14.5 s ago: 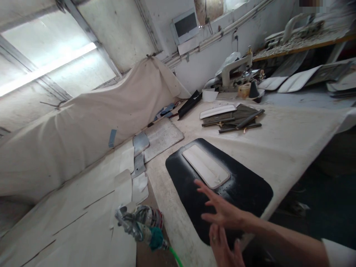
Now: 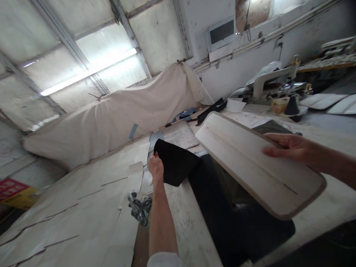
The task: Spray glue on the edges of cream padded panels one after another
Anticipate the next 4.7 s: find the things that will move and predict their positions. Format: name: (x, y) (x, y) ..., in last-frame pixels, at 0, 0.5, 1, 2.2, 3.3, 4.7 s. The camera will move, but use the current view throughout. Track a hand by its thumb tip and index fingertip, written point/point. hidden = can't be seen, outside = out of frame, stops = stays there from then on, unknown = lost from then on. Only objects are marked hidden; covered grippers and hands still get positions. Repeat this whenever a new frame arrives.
black masking template with cutout: (209, 185) (207, 153) (207, 155) (210, 161) (216, 191) hidden
cream padded panel with olive fabric: hidden (224, 190) (218, 175) (217, 176) (221, 178) (217, 175)
left hand: (156, 152)/(157, 154) (150, 137)/(150, 140) (150, 136)/(150, 138) (152, 138)/(153, 141) (207, 208)/(212, 201) unknown

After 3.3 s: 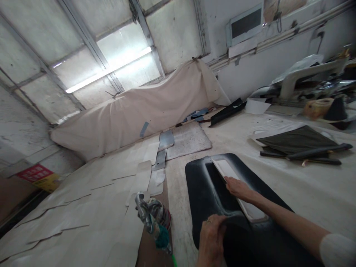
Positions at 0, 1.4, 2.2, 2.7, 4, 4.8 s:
black masking template with cutout: (234, 208) hidden (242, 213) (243, 211) (246, 210) (246, 213)
right hand: (228, 185)/(225, 182) (227, 192)/(223, 188) (225, 195)/(221, 189) (225, 195)/(218, 193) (224, 195)/(218, 197) (225, 199)/(217, 196)

